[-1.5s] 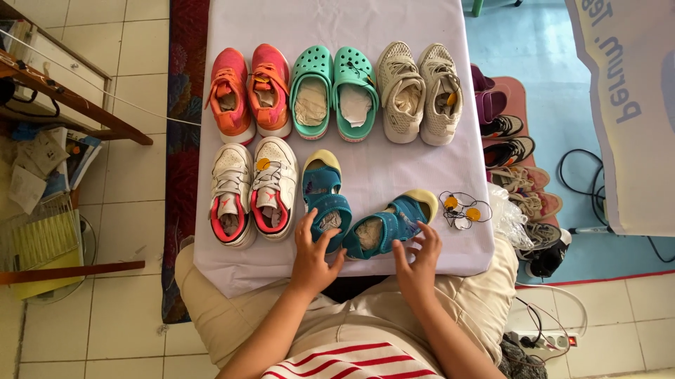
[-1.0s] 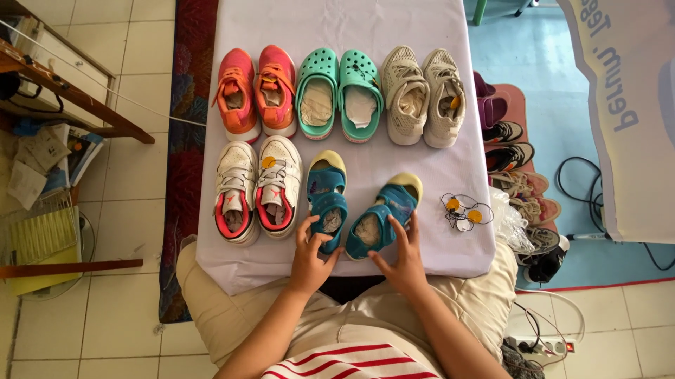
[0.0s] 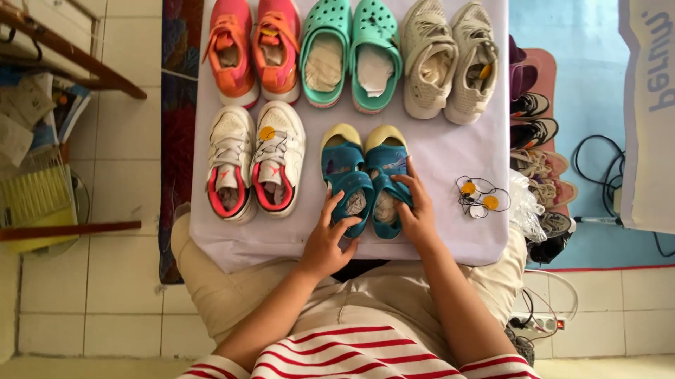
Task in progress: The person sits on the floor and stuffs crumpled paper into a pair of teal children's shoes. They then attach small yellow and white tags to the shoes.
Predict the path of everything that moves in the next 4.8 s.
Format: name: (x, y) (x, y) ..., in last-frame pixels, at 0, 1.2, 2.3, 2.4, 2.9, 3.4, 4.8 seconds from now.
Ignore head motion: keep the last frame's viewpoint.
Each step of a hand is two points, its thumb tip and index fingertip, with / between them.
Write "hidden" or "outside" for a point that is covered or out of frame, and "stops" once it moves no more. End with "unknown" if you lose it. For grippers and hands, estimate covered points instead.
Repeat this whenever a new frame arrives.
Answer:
round yellow and white tag with black string: (490, 202) (486, 200) (512, 186) (523, 187) (542, 191) (579, 197) (425, 231)
left hand: (356, 238)/(360, 222) (357, 234)/(356, 215) (356, 234)/(356, 216) (356, 234)/(355, 216) (357, 234)/(354, 215) (357, 234)/(353, 215) (396, 244)/(404, 244)
right hand: (399, 202)/(392, 177) (481, 198)/(483, 184) (521, 190)/(525, 189) (531, 192)/(538, 191) (546, 198)/(544, 201) (578, 204)/(588, 200) (442, 234)/(443, 230)

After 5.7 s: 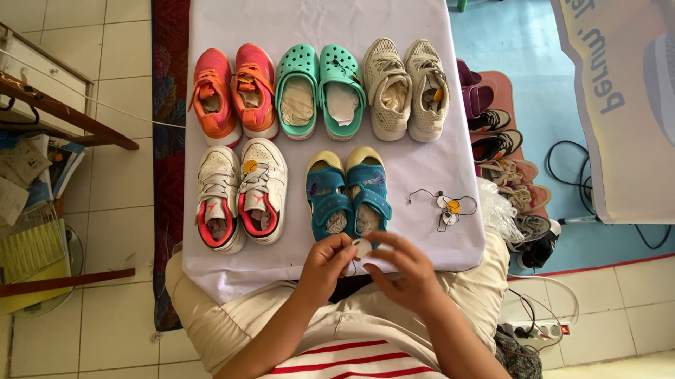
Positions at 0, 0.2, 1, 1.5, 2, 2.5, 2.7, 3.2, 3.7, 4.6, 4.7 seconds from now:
round yellow and white tag with black string: (361, 248) (357, 240) (361, 242) (360, 245) (368, 234) (368, 240) (368, 236) (388, 223) (416, 213) (387, 231) (380, 236)
left hand: (354, 246)/(356, 260) (349, 241)/(353, 254) (356, 248)/(354, 258) (357, 254)/(350, 262) (369, 245)/(358, 246) (370, 253)/(364, 250) (369, 255)/(364, 249) (341, 244)/(355, 225) (312, 233)/(321, 231) (362, 242)/(367, 228) (367, 242)/(372, 227)
right hand: (373, 257)/(370, 250) (421, 217)/(420, 194) (376, 226)/(390, 201) (381, 239)/(388, 212) (378, 236)/(376, 223) (370, 241)/(372, 240) (378, 234)/(377, 234) (407, 217)/(405, 217) (436, 207)/(438, 205) (400, 227)/(402, 224) (393, 231)/(395, 228)

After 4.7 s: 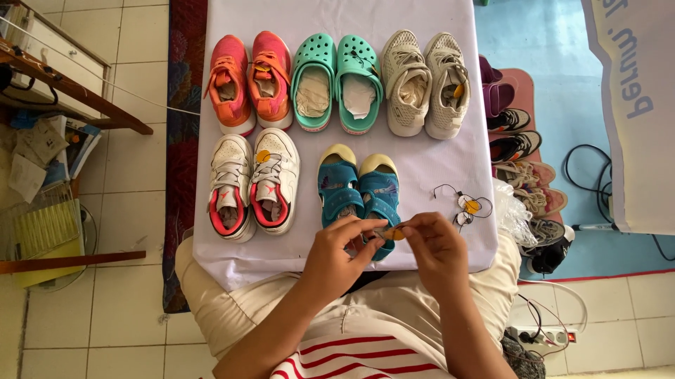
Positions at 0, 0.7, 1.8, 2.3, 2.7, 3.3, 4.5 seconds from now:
teal child's sandal with yellow toe (right foot): (380, 204) (380, 204) (380, 204) (380, 204) (380, 204) (380, 204) (401, 218)
round yellow and white tag with black string: (393, 233) (378, 244) (373, 243) (373, 242) (372, 242) (372, 243) hidden
left hand: (380, 239)/(386, 223) (369, 239)/(372, 238) (363, 222)/(368, 211) (375, 210)/(376, 204) (382, 215)/(387, 207) (370, 212)/(373, 209) (378, 226)/(376, 225)
right hand: (407, 229)/(409, 226) (432, 216)/(434, 217) (407, 214)/(409, 215) (402, 211)/(403, 212) (393, 213)/(392, 212) (393, 212)/(394, 207) (397, 222)/(402, 215)

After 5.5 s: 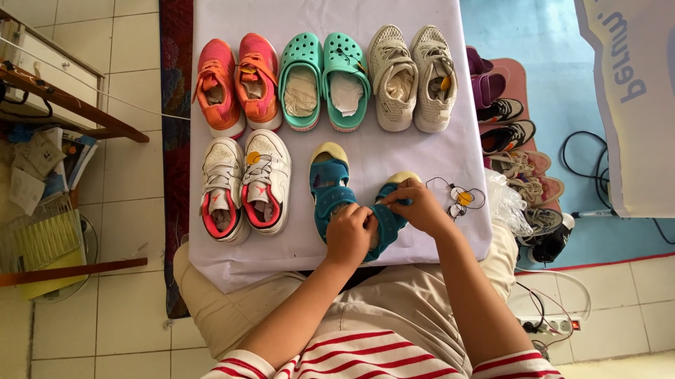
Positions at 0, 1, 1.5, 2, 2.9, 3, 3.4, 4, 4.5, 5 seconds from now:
round yellow and white tag with black string: hidden hidden hidden (362, 239) (369, 225) stops
left hand: (371, 217)/(369, 217) (371, 215)/(370, 213) (371, 217)/(372, 217) (363, 212)/(366, 210) (364, 203)/(364, 194) (365, 204)/(363, 197) (367, 201)/(367, 193) (368, 202)/(371, 195) (367, 203)/(369, 198) (362, 233)/(365, 233)
right hand: (389, 207)/(384, 203) (385, 210)/(383, 203) (389, 205)/(389, 199) (401, 195)/(402, 193) (375, 207)/(374, 207) (375, 205)/(374, 206) (377, 203)/(376, 204) (377, 205)/(378, 205) (378, 206)/(379, 205) (383, 205)/(383, 204)

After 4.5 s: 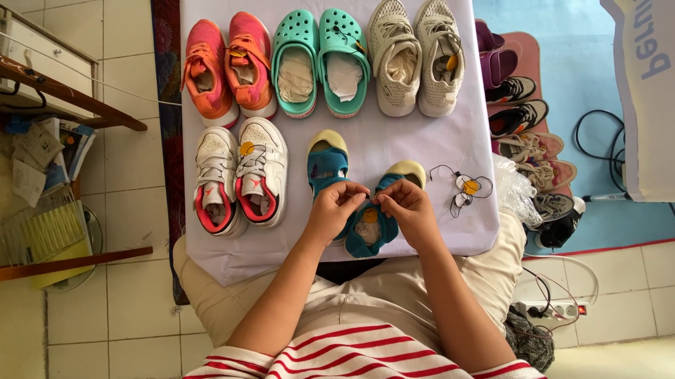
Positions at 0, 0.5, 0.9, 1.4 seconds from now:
round yellow and white tag with black string: (370, 217) (371, 218) (365, 234) (370, 228)
left hand: (367, 194)/(368, 189) (361, 226)/(365, 226) (358, 231)/(361, 233) (359, 203)/(367, 199)

